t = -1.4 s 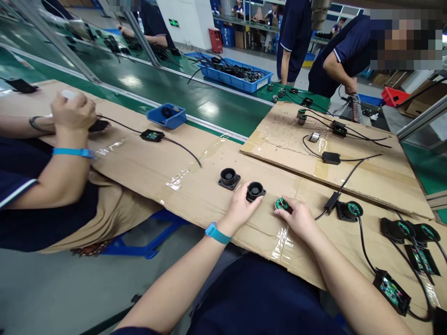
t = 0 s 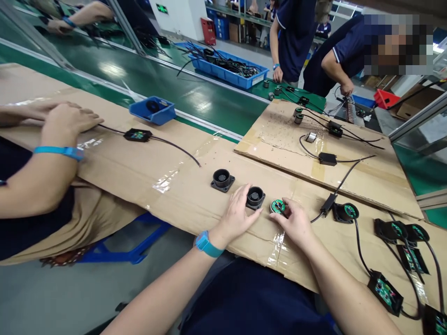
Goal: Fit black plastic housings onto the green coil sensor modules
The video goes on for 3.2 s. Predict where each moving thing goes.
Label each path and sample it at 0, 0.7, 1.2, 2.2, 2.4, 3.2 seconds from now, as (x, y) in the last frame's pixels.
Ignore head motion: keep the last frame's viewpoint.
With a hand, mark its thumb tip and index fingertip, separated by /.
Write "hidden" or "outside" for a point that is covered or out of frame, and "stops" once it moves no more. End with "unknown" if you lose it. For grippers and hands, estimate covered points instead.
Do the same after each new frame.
left hand: (259, 207)/(250, 183) (272, 219)/(285, 207) (268, 220)/(281, 207) (271, 216)/(281, 206) (271, 216)/(282, 205) (274, 218)/(280, 204)
right hand: (271, 213)/(279, 200) (283, 204)/(280, 205) (281, 205)/(280, 203) (280, 200)/(278, 201) (280, 200)/(274, 200) (287, 207)/(281, 194)

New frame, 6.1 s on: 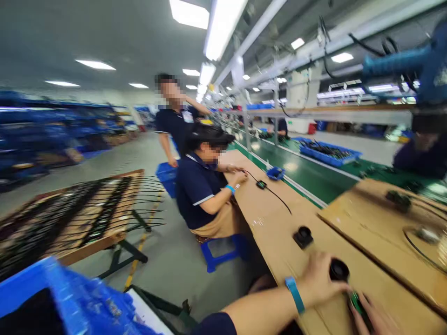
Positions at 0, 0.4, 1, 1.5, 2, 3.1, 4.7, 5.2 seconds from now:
black plastic housing: (339, 272) (330, 266) (333, 262) (332, 261) (334, 263) (350, 266) (279, 171) (300, 207)
green coil sensor module with cable: (355, 301) (349, 295) (357, 287) (364, 280) (340, 263) (356, 266) (280, 166) (301, 203)
left hand: (346, 286)/(334, 258) (337, 275)/(333, 253) (345, 284)/(333, 254) (342, 278)/(335, 256) (334, 270)/(338, 255) (345, 296)/(326, 243) (288, 167)/(283, 171) (304, 200)/(296, 202)

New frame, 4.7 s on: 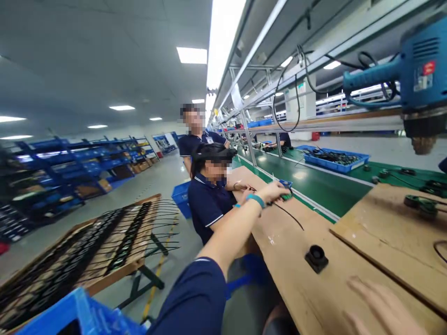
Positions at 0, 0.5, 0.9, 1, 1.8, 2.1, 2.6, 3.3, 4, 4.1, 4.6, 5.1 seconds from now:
black plastic housing: (285, 192) (315, 228) (315, 225) (315, 225) (315, 225) (315, 225) (315, 225) (315, 225) hidden hidden hidden hidden
black plastic housing: (316, 258) (316, 258) (317, 256) (315, 256) (345, 296) (347, 297) (350, 304) (355, 289) (357, 298) (356, 303) (347, 255) (338, 208)
green coil sensor module with cable: (285, 188) (315, 223) (314, 221) (314, 221) (314, 221) (314, 221) (314, 221) (314, 221) hidden hidden hidden hidden
green coil sensor module with cable: hidden hidden hidden outside outside (405, 329) (357, 302) (364, 288) (360, 297) (360, 302) (346, 245) (337, 202)
left hand: (294, 188)/(290, 192) (318, 219)/(310, 221) (316, 247)/(309, 230) (325, 270)/(311, 236) (353, 308)/(339, 273) (357, 312)/(349, 287) (353, 316)/(354, 287) outside/(332, 263) (313, 274)/(320, 261) (313, 274)/(321, 263) unknown

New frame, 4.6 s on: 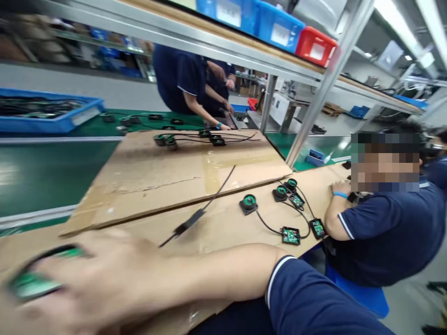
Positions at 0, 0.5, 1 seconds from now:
black plastic housing: (64, 251) outside outside
green coil sensor module with cable: (67, 245) outside outside

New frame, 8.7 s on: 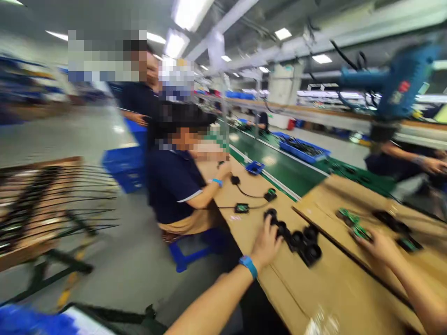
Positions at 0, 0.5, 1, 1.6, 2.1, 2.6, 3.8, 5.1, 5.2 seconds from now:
black plastic housing: (281, 230) (283, 232) (281, 256) (304, 288) (306, 287) (301, 287) (332, 291) hidden hidden
green coil sensor module with cable: hidden (347, 282) (332, 307) (327, 303) (332, 296) (305, 286) (339, 293) hidden hidden
left hand: (282, 241)/(280, 232) (285, 239)/(281, 224) (289, 263)/(285, 243) (307, 298)/(309, 272) (309, 300)/(309, 274) (299, 291)/(304, 274) (299, 319)/(299, 266) (316, 273)/(320, 253) (317, 269)/(325, 254)

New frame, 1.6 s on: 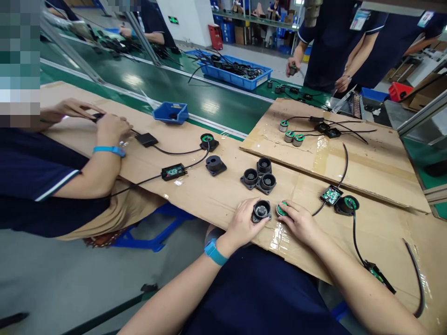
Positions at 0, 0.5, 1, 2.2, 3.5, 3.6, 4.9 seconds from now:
black plastic housing: (261, 212) (263, 211) (258, 213) (282, 204) hidden hidden (420, 229)
green coil sensor module with cable: (282, 210) (283, 207) (262, 211) (288, 202) hidden hidden (429, 228)
black plastic housing: (267, 183) (267, 183) (267, 183) (267, 183) (267, 183) (267, 183) (273, 190)
left hand: (265, 217)/(262, 199) (267, 218)/(263, 200) (258, 216)/(259, 203) (257, 239)/(252, 199) (270, 196)/(270, 179) (271, 192)/(275, 177) (280, 195)/(273, 178)
right hand: (281, 216)/(277, 205) (277, 214)/(281, 196) (257, 218)/(262, 201) (277, 212)/(279, 202) unknown

